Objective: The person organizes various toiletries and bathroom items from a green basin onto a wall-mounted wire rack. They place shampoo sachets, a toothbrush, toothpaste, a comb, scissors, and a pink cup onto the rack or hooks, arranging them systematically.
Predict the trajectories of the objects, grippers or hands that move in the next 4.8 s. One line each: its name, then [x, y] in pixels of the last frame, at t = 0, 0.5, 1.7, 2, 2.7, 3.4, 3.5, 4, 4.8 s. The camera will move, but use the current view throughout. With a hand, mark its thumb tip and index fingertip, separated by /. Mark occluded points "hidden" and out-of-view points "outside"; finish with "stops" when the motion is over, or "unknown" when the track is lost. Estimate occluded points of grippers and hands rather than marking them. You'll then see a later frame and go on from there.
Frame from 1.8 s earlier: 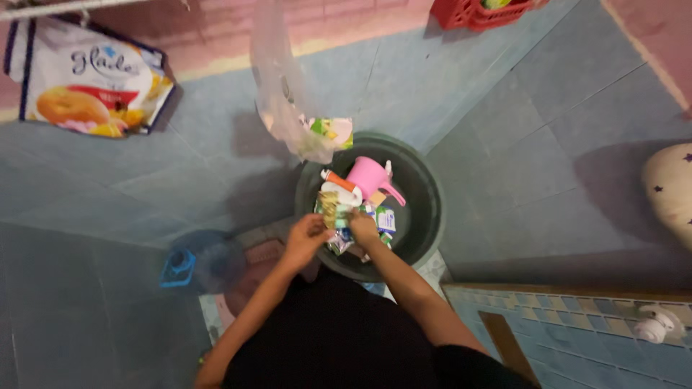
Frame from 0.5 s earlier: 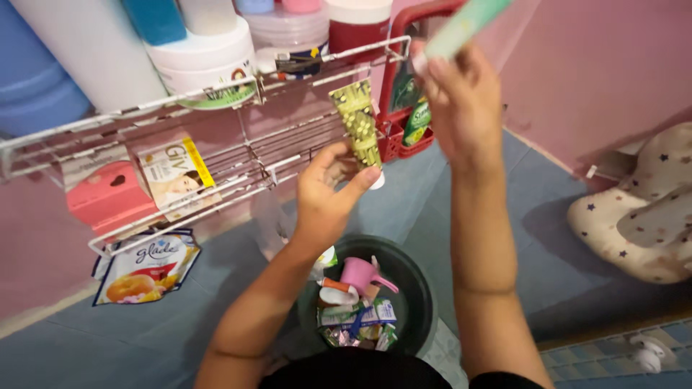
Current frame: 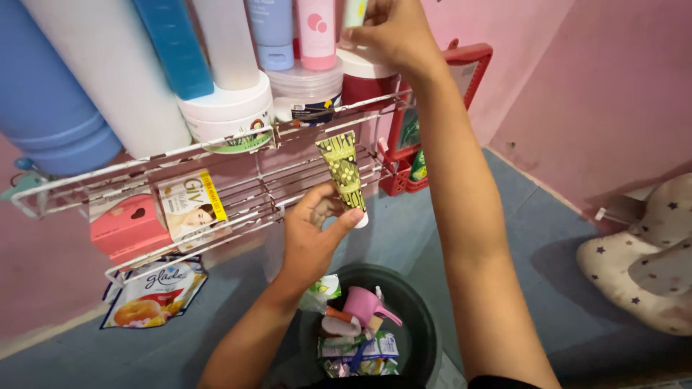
olive patterned tube: [345, 176] [342, 166] [396, 11] [375, 13] [374, 30] hidden hidden hidden hidden
left hand: [358, 215]/[351, 188] [357, 204]/[351, 181] [372, 188]/[368, 181] [362, 191]/[359, 185] [365, 208]/[362, 201] [397, 358]/[405, 355] [374, 360]/[379, 352] [328, 386]/[328, 379] outside/[331, 388]
right hand: [347, 34]/[350, 21] [337, 43]/[345, 20] [407, 2]/[405, 1] [373, 11]/[376, 1] [408, 53]/[424, 31] [427, 308]/[426, 309] [420, 331]/[420, 332] [377, 365]/[371, 348] [372, 375]/[371, 368]

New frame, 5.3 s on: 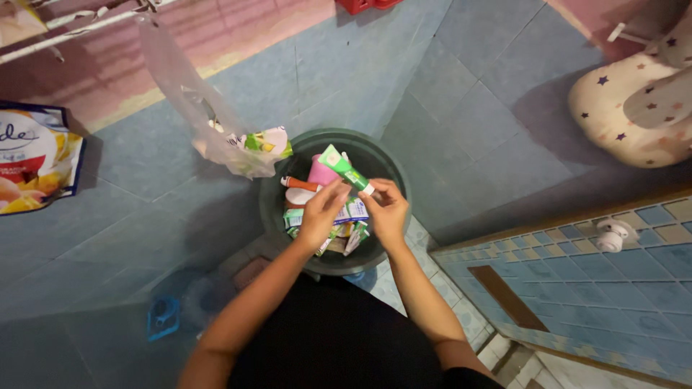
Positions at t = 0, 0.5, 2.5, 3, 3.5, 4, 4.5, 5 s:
bright green tube: [345, 169] [347, 133] hidden hidden hidden hidden hidden hidden
mint and white tube: [294, 215] [294, 215] [294, 215] [294, 215] [294, 215] [276, 222] [298, 203] [362, 185]
left hand: [342, 199]/[340, 184] [343, 153]/[346, 134] [231, 111]/[252, 112] [295, 201]/[306, 205] [253, 227]/[263, 226] [235, 244]/[244, 242] [289, 222]/[290, 219] [355, 194]/[355, 177]
right hand: [362, 195]/[369, 186] [345, 177]/[359, 163] outside [359, 151]/[364, 150] [304, 224]/[299, 212] [292, 225]/[292, 212] [309, 218]/[314, 211] [353, 208]/[366, 199]

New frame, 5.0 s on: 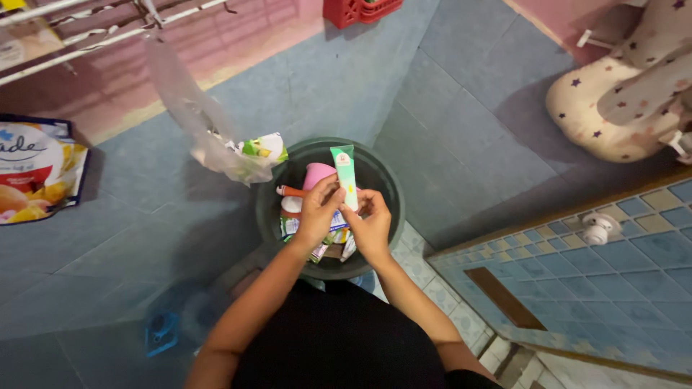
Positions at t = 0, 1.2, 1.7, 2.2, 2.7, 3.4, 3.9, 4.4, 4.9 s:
orange and white scrub brush: [293, 200] [293, 200] [293, 200] [293, 200] [293, 200] [274, 198] [265, 201] [268, 197] [269, 219]
left hand: [342, 192]/[342, 176] [263, 107]/[279, 101] [246, 84]/[263, 82] [256, 107]/[269, 104] [316, 194]/[318, 190] [253, 235]/[255, 232] [235, 248]/[237, 243] [244, 225]/[248, 221] [248, 205]/[254, 200]
right hand: [341, 205]/[353, 197] outside outside unknown

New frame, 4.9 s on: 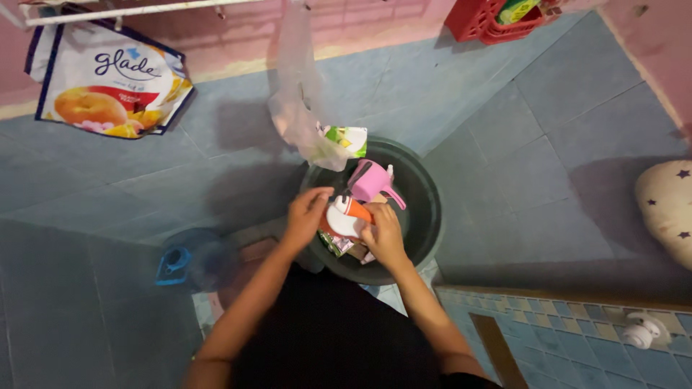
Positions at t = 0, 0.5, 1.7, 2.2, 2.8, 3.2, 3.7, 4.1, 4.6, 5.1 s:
orange and white scrub brush: [346, 217] [288, 238] [192, 145] [185, 134] [173, 133] stops
blue-handled paintbrush: [390, 200] [390, 200] [390, 200] [390, 200] [390, 200] [390, 200] [380, 214] [361, 245] [280, 225] [225, 94]
left hand: [325, 195]/[331, 191] [268, 207]/[274, 203] [116, 38]/[124, 41] [159, 81]/[146, 66] [259, 186]/[242, 168] [321, 228]/[316, 213] [325, 232]/[325, 225] [336, 232]/[338, 224] [288, 195]/[283, 184] [225, 86]/[218, 67]
right hand: [366, 227]/[365, 208] [308, 242]/[297, 219] [144, 20]/[146, 27] [200, 117]/[191, 101] [328, 226]/[324, 220] [354, 232]/[359, 222] [345, 236]/[354, 223] [363, 230]/[366, 226] [282, 187]/[293, 179] [224, 70]/[216, 62]

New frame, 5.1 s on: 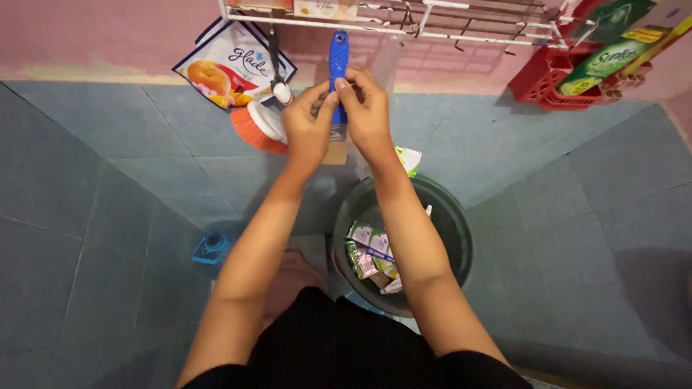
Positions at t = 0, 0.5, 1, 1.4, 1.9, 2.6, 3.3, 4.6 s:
blue-handled paintbrush: [338, 99] [339, 83] [340, 99] stops
Head & Shoulders sachet strip: [375, 242] [375, 242] [375, 242] [375, 242] [375, 242] [415, 238] [454, 232] [246, 201]
left hand: [337, 94]/[336, 80] [334, 93]/[328, 72] [336, 159]/[320, 135] [365, 235]/[361, 215] [364, 241]/[365, 223] [366, 232]/[368, 224] [415, 227]/[418, 213] [264, 209]/[250, 156]
right hand: [339, 83]/[335, 76] [342, 91]/[344, 72] [431, 210]/[431, 207] [402, 254]/[402, 254] [416, 245]/[416, 245] [420, 242]/[419, 243] [432, 250]/[431, 253] [301, 184]/[297, 172]

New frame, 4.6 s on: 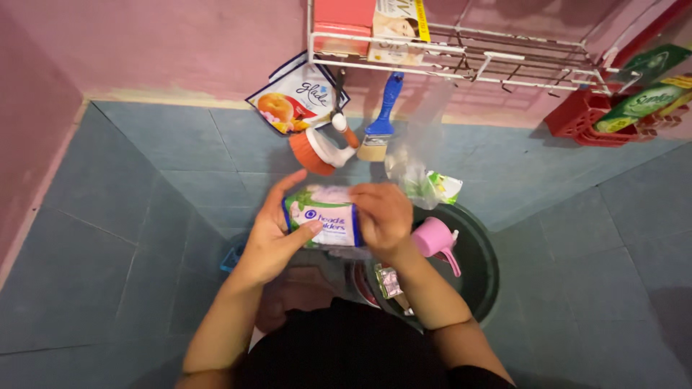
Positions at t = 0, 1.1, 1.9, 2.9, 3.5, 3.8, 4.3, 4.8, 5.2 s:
Head & Shoulders sachet strip: [322, 219] [331, 103] [343, 97] [352, 89] [342, 111] [340, 114] [329, 113] stops
left hand: [319, 226]/[308, 175] [288, 27]/outside outside [320, 20]/outside [322, 88]/[278, 42] [322, 136]/[284, 101] [370, 232]/[361, 222] [395, 273]/[396, 278] [381, 264]/[384, 267]
right hand: [355, 204]/[354, 194] [404, 8]/[405, 9] [400, 6]/[402, 22] [387, 87]/[379, 97] [368, 107]/[365, 114] [363, 147]/[367, 134] [404, 269]/[402, 265] [416, 284]/[418, 288] [422, 270]/[424, 276]

